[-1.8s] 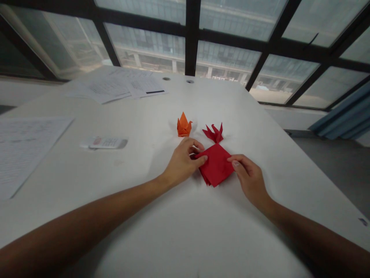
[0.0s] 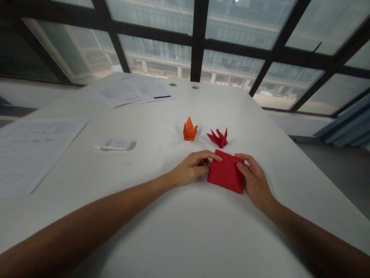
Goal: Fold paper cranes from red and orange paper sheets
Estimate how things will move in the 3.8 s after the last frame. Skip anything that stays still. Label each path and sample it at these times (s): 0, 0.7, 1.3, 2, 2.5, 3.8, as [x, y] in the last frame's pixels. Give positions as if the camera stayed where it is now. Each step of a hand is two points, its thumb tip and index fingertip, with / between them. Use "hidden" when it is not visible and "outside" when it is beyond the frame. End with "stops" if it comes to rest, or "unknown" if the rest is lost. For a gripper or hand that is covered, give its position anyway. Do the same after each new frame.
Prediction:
red square paper sheet: [226, 171] [223, 163] [217, 151] [225, 167] [228, 163] [205, 191]
left hand: [207, 174]/[222, 164] [214, 153]/[210, 156] [205, 144]/[203, 145] [212, 148]/[210, 152] [221, 169]/[217, 152] [206, 213]/[213, 177]
right hand: [236, 163]/[234, 157] [238, 165]/[232, 158] [231, 169]/[231, 157] [232, 168]/[226, 171] [232, 168]/[233, 168] [224, 184]/[221, 164]

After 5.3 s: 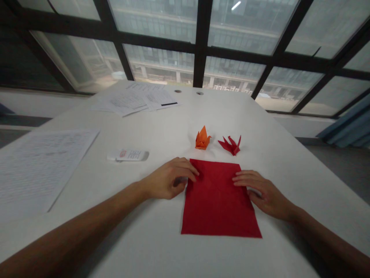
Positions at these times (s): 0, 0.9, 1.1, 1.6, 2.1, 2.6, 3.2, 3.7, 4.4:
red square paper sheet: [218, 197] [219, 187] [216, 186] [215, 182] [213, 176] [217, 169] [215, 166] [208, 177] [209, 177]
left hand: [188, 184]/[198, 185] [194, 186]/[201, 184] [194, 184]/[199, 183] [192, 169]/[196, 170] [184, 182]/[201, 171] [196, 176]/[196, 179] [190, 175]/[212, 169] [210, 217]/[219, 186] [209, 205]/[216, 180]
right hand: [248, 189]/[234, 185] [247, 185]/[232, 180] [246, 185]/[232, 180] [242, 201]/[231, 177] [243, 186]/[232, 179] [245, 176]/[247, 157] [235, 198]/[225, 185] [232, 221]/[220, 200] [233, 214]/[221, 199]

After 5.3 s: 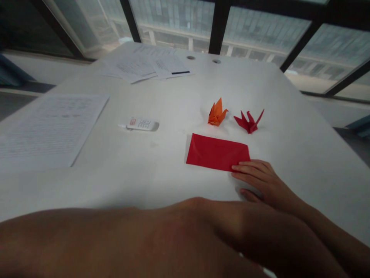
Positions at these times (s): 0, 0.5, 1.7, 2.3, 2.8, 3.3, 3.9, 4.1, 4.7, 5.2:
red square paper sheet: [218, 153] [217, 146] [232, 165] [233, 159] [222, 161] [222, 161] [226, 157] [227, 157] [226, 161] [229, 165]
right hand: [241, 189]/[230, 176] [241, 190]/[230, 178] [262, 168]/[256, 167] [252, 176]/[246, 171] [239, 187]/[229, 178] [240, 186]/[229, 177] [242, 182]/[248, 157] [241, 182]/[248, 156] [240, 181]/[236, 170] [236, 187]/[236, 171]

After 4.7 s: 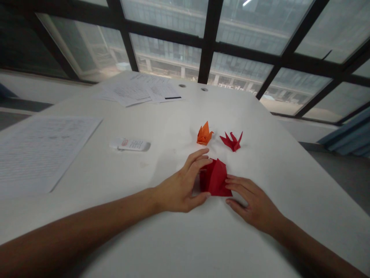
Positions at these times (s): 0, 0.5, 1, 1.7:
red square paper sheet: [215, 178] [218, 183] [218, 180] [226, 183]
left hand: [207, 197]/[214, 163] [212, 199]/[214, 161] [210, 192]/[215, 163] [209, 186]/[215, 160]
right hand: [230, 199]/[225, 187] [226, 205]/[225, 189] [227, 200]/[224, 188] [240, 198]/[237, 193]

